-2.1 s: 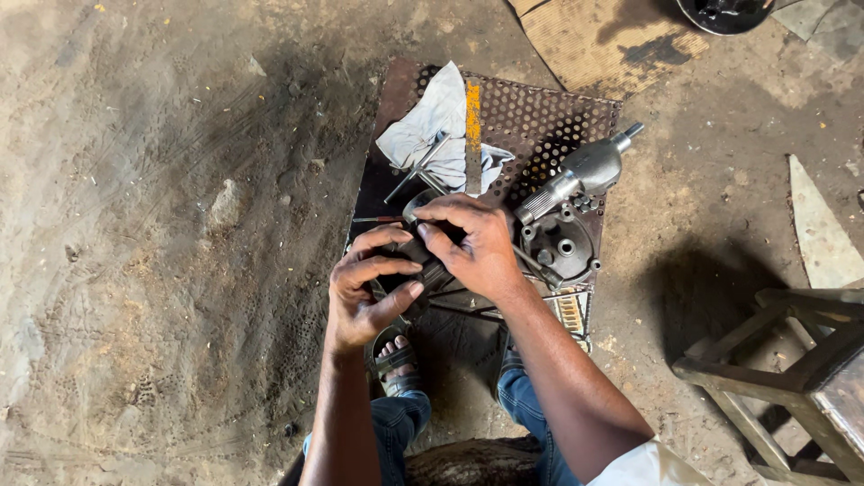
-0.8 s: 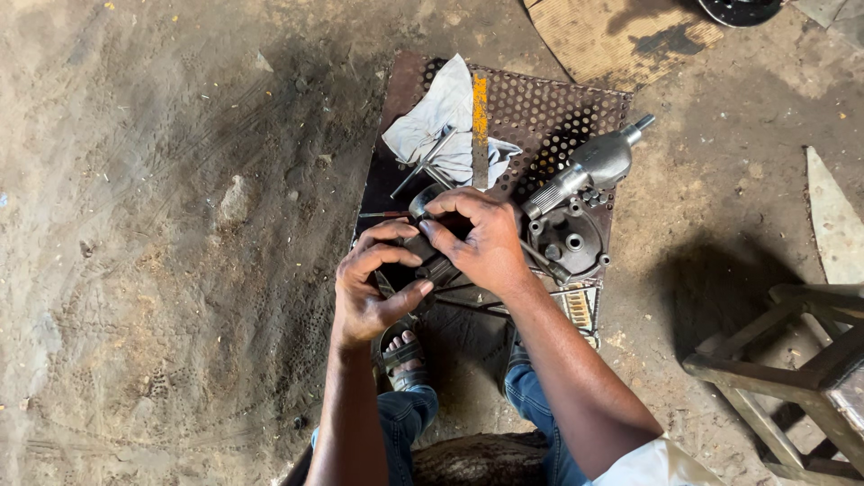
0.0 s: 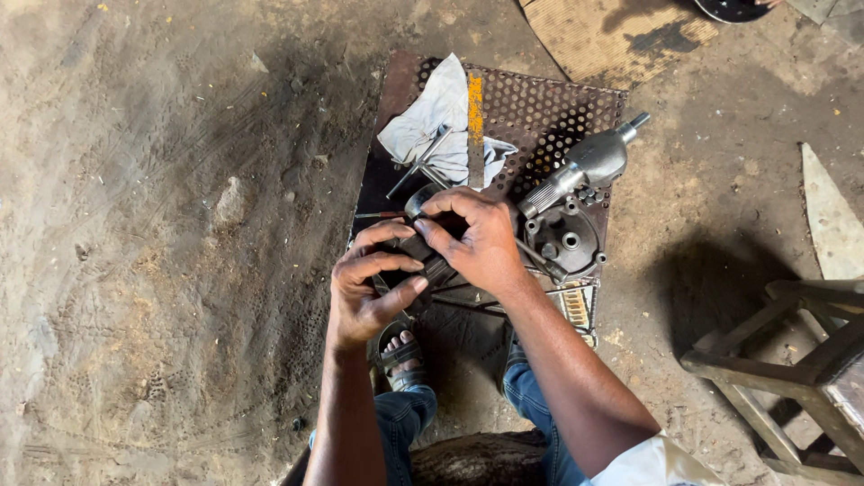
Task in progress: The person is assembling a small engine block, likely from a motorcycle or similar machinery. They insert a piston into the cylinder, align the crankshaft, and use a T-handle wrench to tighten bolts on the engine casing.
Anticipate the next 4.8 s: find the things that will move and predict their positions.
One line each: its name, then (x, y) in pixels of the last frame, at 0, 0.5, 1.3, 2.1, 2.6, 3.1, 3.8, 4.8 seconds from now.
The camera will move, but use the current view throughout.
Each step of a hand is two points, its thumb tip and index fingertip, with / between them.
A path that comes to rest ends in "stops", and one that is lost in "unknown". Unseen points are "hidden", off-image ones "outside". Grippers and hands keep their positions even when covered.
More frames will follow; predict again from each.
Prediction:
right hand: (424, 224)/(427, 209) (427, 223)/(423, 208) (423, 224)/(423, 208) (427, 224)/(425, 210) (430, 230)/(425, 211) (432, 228)/(424, 210) outside/(359, 448) outside

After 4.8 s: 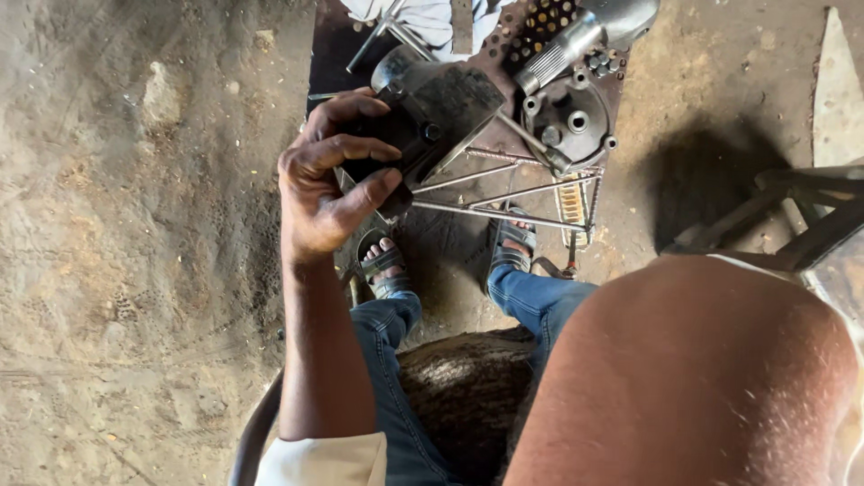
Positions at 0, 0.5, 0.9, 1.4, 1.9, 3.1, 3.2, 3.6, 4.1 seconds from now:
left hand: (394, 180)/(391, 155) (391, 186)/(387, 158) (396, 184)/(400, 157) (403, 171)/(392, 140) (398, 169)/(391, 139) (400, 168)/(383, 135) (402, 168)/(383, 141) (393, 169)/(391, 142) (396, 172)/(387, 135)
right hand: outside (259, 485)/(204, 433) (280, 213)/(241, 147) (405, 84)/(394, 51) (397, 86)/(393, 58) (407, 85)/(397, 47) (407, 83)/(393, 52) (398, 81)/(401, 63) (408, 85)/(396, 49)

